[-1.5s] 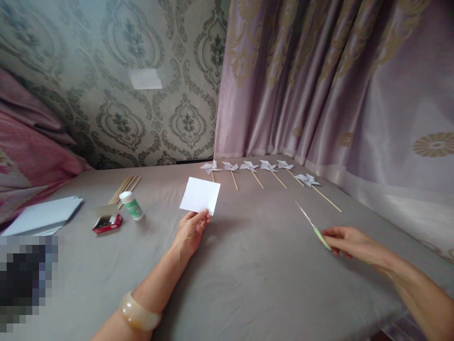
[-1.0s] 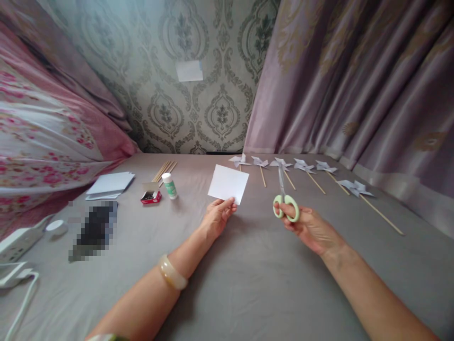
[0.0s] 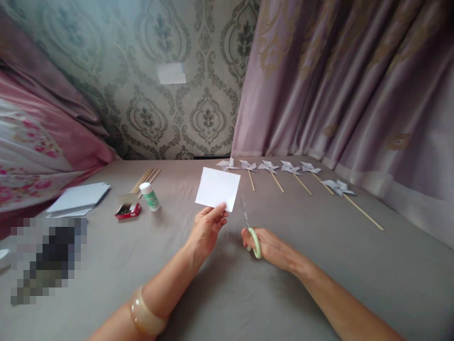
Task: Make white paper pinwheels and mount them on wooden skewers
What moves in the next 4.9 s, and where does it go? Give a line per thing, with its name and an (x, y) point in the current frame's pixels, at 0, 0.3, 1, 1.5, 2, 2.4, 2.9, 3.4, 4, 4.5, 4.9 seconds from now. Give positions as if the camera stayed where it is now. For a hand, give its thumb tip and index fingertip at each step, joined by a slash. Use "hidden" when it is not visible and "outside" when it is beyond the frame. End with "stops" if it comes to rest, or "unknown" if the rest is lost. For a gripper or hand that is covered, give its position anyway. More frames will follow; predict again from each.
white paper square: (218, 189) (217, 193) (222, 192) (223, 192) (223, 192) (224, 192) (224, 191) (223, 192) (225, 194) stops
scissors with pale green handles: (250, 228) (250, 226) (245, 238) (246, 238) (245, 238) (244, 236) (243, 236) stops
left hand: (228, 204)/(221, 209) (225, 206)/(219, 210) (230, 207)/(226, 210) (233, 208)/(230, 211) (233, 209)/(231, 211) (233, 210)/(231, 212) (232, 209)/(230, 211) (232, 208)/(228, 210) (234, 210)/(232, 214) stops
right hand: (241, 230)/(249, 249) (244, 225)/(248, 249) (235, 244)/(252, 255) (237, 243)/(252, 255) (235, 246)/(253, 255) (234, 248)/(254, 255) (232, 246)/(252, 254) stops

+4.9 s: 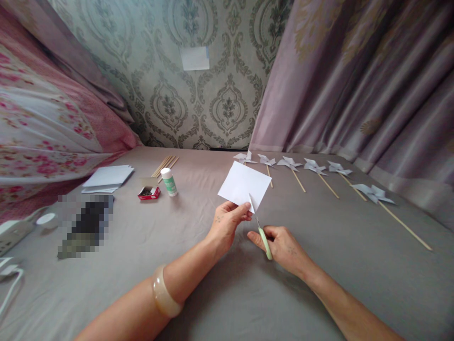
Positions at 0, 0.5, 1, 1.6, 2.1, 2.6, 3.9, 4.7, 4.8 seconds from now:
scissors with pale green handles: (259, 227) (259, 227) (259, 226) (259, 226) (259, 227) (281, 213) (282, 209) (263, 231) (262, 230)
left hand: (253, 204)/(249, 208) (254, 205)/(251, 208) (254, 205)/(250, 206) (254, 206)/(250, 207) (255, 207)/(251, 206) (238, 197)/(235, 198) (253, 205)/(247, 207) (251, 200)/(246, 202) (251, 200)/(246, 203)
right hand: (246, 236)/(266, 249) (246, 237)/(266, 248) (247, 236)/(267, 248) (248, 236)/(267, 249) (246, 236)/(266, 249) (264, 220)/(275, 232) (267, 213)/(274, 228) (250, 238)/(270, 252) (250, 238)/(270, 252)

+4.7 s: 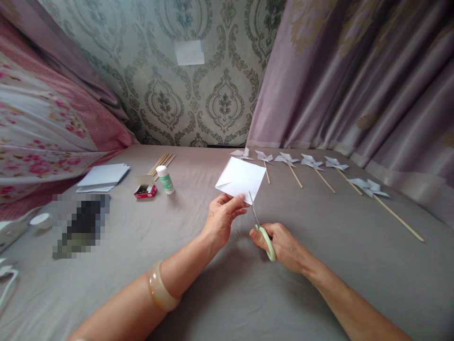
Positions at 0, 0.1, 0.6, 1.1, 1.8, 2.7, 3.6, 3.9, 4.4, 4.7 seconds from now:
white paper square: (240, 180) (241, 179) (241, 177) (240, 176) (241, 175) (246, 179) (245, 179) (244, 181) (244, 184) (255, 199)
scissors with pale green handles: (259, 226) (259, 225) (258, 224) (258, 223) (258, 222) (260, 221) (260, 221) (259, 223) (291, 201) (293, 198)
left hand: (247, 196)/(243, 198) (247, 196)/(242, 199) (247, 195)/(243, 198) (247, 195)/(242, 199) (248, 194)/(243, 200) (252, 199)/(245, 205) (251, 197)/(245, 204) (250, 198)/(245, 203) (236, 200)/(237, 195) (242, 212)/(246, 206)
right hand: (246, 233)/(266, 247) (246, 234)/(266, 247) (244, 233)/(266, 246) (245, 232)/(267, 245) (246, 232)/(266, 244) (246, 229)/(267, 242) (246, 228)/(267, 242) (246, 231)/(264, 244) (273, 203)/(278, 221) (274, 205)/(280, 213)

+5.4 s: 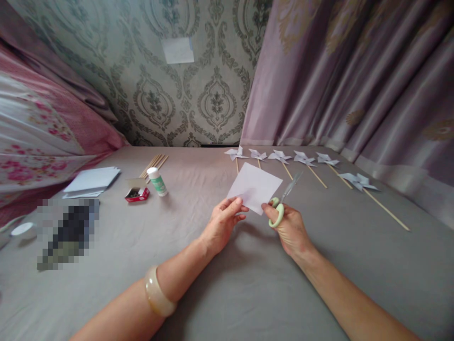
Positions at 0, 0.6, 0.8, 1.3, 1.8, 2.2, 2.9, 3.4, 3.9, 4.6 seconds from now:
white paper square: (254, 188) (250, 189) (248, 189) (232, 175) (233, 175) (233, 175) (232, 174) (231, 174) (231, 174) (237, 177)
scissors with pale green handles: (281, 201) (277, 204) (276, 204) (254, 225) (252, 227) (252, 226) (252, 224) stops
left hand: (244, 200)/(244, 200) (251, 209)/(247, 206) (250, 209)/(247, 208) (238, 195)/(233, 200) (239, 196)/(235, 198) (240, 195)/(233, 200) (239, 195)/(233, 200) (239, 195)/(234, 198) (240, 195)/(234, 199) (244, 199)/(238, 204)
right hand: (262, 205)/(267, 209) (257, 208)/(260, 213) (257, 208)/(261, 215) (241, 231)/(261, 246) (240, 233)/(260, 248) (238, 235)/(260, 248) (237, 232)/(261, 246) stops

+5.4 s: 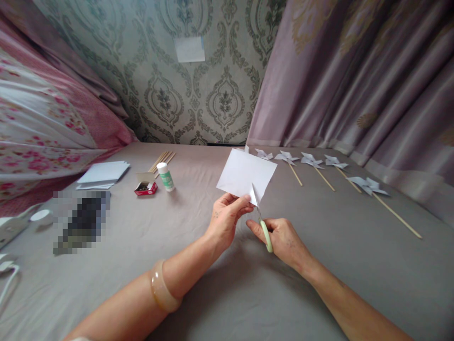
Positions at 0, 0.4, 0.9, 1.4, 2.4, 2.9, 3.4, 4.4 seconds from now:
white paper square: (246, 175) (245, 175) (245, 176) (245, 175) (252, 193) (250, 199) (259, 189) (242, 170)
scissors with pale green handles: (261, 219) (261, 219) (261, 218) (259, 224) (291, 198) (288, 199) (296, 199) (259, 223)
left hand: (253, 197)/(246, 202) (253, 197)/(247, 201) (252, 196)/(246, 202) (250, 195)/(245, 199) (239, 199)/(239, 199) (235, 198)/(236, 197) (248, 197)/(244, 201) (244, 190)/(237, 196)
right hand: (247, 225)/(268, 241) (247, 224)/(269, 240) (246, 224)/(268, 241) (244, 230)/(263, 244) (269, 203)/(269, 207) (267, 204)/(273, 212) (273, 202)/(276, 207) (247, 226)/(263, 246)

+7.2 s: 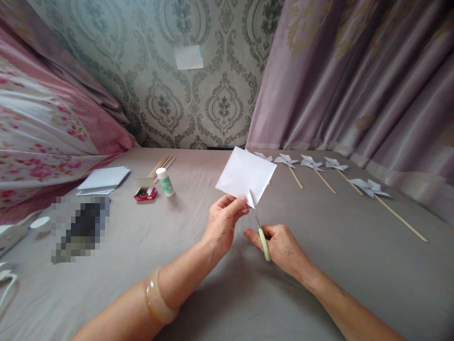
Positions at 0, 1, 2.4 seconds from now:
white paper square: (246, 176) (250, 180) (253, 224)
scissors with pale green handles: (259, 226) (261, 225) (316, 230)
left hand: (249, 198)/(243, 205) (253, 202)/(245, 209) (241, 211)/(240, 217)
right hand: (244, 232)/(264, 248) (245, 230)/(264, 247) (303, 236)/(332, 252)

